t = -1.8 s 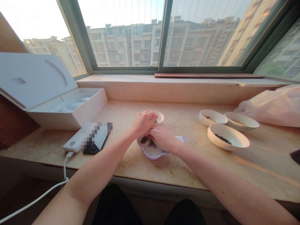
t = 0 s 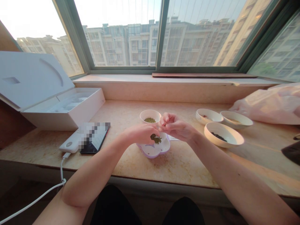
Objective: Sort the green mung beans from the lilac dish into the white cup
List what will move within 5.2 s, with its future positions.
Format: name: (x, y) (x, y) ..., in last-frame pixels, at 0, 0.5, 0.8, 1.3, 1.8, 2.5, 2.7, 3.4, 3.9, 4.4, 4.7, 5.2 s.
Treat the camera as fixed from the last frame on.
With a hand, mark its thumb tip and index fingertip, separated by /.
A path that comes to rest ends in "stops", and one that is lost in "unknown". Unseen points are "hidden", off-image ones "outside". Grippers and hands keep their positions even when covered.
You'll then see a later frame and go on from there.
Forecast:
pinch of green mung beans: (162, 125) (158, 113) hidden hidden hidden hidden hidden hidden hidden hidden hidden hidden
pinch of green mung beans: hidden hidden hidden (154, 135) (158, 129) (154, 120) (153, 119) hidden hidden hidden hidden hidden
left hand: (153, 141)/(157, 142) (151, 142)/(158, 143) (151, 137)/(157, 141) (149, 135)/(157, 140) (158, 135)/(164, 133) (155, 126)/(156, 112) (154, 126)/(156, 111) (148, 116)/(150, 113) (145, 116)/(149, 115) (148, 116)/(152, 114) stops
right hand: (163, 128)/(167, 123) (157, 115)/(157, 115) (158, 117)/(152, 115) (159, 120)/(155, 118) (160, 123)/(155, 120) (154, 125)/(153, 127) (153, 126)/(152, 129) (150, 134)/(148, 136) (140, 142)/(144, 137) (147, 135)/(145, 137) (147, 134)/(146, 138) (149, 132)/(148, 132)

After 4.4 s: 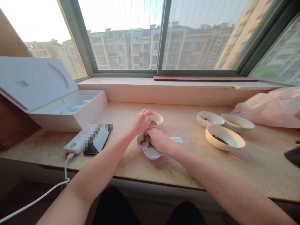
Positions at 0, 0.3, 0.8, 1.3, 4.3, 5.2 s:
pinch of green mung beans: (147, 137) (147, 138) (150, 133) (154, 127) hidden hidden
pinch of green mung beans: hidden hidden hidden hidden (155, 135) (158, 122)
left hand: (150, 118)/(153, 117) (150, 118)/(154, 117) (150, 118)/(154, 116) (150, 118)/(153, 116) (153, 136)/(155, 139) (161, 120)/(158, 116)
right hand: (149, 137)/(146, 139) (149, 136)/(148, 141) (151, 134)/(150, 134) (152, 129)/(153, 132) (159, 121)/(158, 120) (156, 125)/(155, 127)

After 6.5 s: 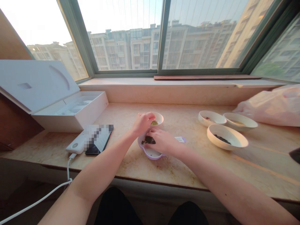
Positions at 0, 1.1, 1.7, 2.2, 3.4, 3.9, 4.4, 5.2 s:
pinch of green mung beans: hidden (150, 136) (151, 135) (153, 126) (159, 123) hidden hidden hidden
pinch of green mung beans: hidden hidden hidden hidden hidden hidden (157, 136) (156, 128)
left hand: (153, 119)/(154, 122) (152, 117)/(154, 114) (153, 117)/(154, 114) (154, 118)/(155, 115) (155, 144)/(161, 145) (154, 139)/(157, 143) (154, 137)/(158, 142) (158, 130)/(153, 126)
right hand: (146, 145)/(146, 140) (151, 136)/(148, 137) (153, 134)/(147, 137) (152, 129)/(151, 126) (159, 124)/(161, 120) (157, 119)/(154, 120) (159, 121)/(153, 121) (158, 125)/(154, 125)

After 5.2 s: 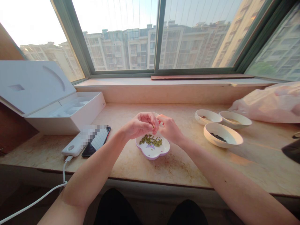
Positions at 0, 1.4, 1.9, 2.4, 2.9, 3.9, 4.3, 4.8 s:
pinch of green mung beans: hidden (154, 144) (152, 146) (149, 134) (154, 123) hidden hidden hidden
pinch of green mung beans: hidden hidden hidden hidden hidden (155, 144) (156, 145) (159, 137)
left hand: (154, 129)/(150, 126) (146, 120)/(149, 120) (147, 118)/(150, 119) (147, 118)/(150, 117) (149, 118)/(152, 119) (154, 152)/(157, 151) (154, 149)/(157, 152) (161, 140)/(157, 142)
right hand: (155, 125)/(152, 125) (153, 150)/(151, 148) (153, 150)/(151, 153) (148, 135)/(152, 139) (156, 117)/(157, 124) (154, 117)/(154, 119) (156, 117)/(156, 115) (158, 117)/(157, 117)

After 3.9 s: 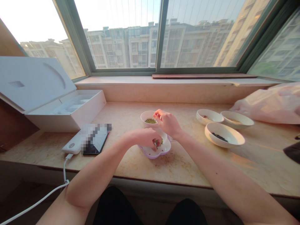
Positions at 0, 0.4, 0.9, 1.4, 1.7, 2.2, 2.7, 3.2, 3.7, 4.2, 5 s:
pinch of green mung beans: (156, 143) (157, 144) (160, 136) (160, 129) (158, 127) (151, 124) (151, 116) hidden hidden hidden hidden
pinch of green mung beans: hidden hidden hidden hidden hidden hidden hidden hidden (146, 136) (148, 134) (155, 121)
left hand: (155, 151)/(157, 150) (155, 148)/(157, 151) (162, 139)/(158, 141) (168, 127)/(155, 133) (165, 130)/(158, 132) (152, 123)/(150, 127) (154, 115)/(154, 116) (149, 116)/(152, 119) stops
right hand: (155, 116)/(155, 118) (157, 116)/(157, 114) (159, 117)/(158, 116) (158, 119)/(157, 117) (157, 121)/(157, 118) (157, 119)/(157, 118) (152, 126)/(151, 129) (141, 143)/(144, 137) (149, 136)/(145, 139) (151, 135)/(148, 138) (153, 121)/(156, 121)

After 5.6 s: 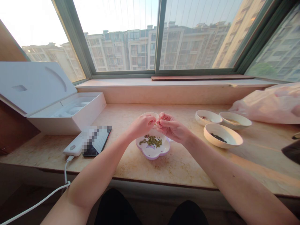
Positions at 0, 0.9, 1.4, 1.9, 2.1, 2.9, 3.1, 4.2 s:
pinch of green mung beans: hidden hidden (156, 138) (156, 138) (157, 134) (153, 122) (152, 123) (151, 117)
left hand: (154, 123)/(154, 128) (151, 143)/(157, 145) (152, 139)/(155, 143) (151, 137)/(159, 141) (155, 139)/(161, 140) (156, 123)/(153, 118) (153, 125)/(152, 119) (153, 118)/(153, 116)
right hand: (159, 122)/(162, 122) (154, 120)/(154, 122) (154, 120)/(150, 120) (156, 122)/(153, 122) (156, 122)/(154, 122) (150, 131)/(149, 132) (147, 138)/(146, 137) unknown

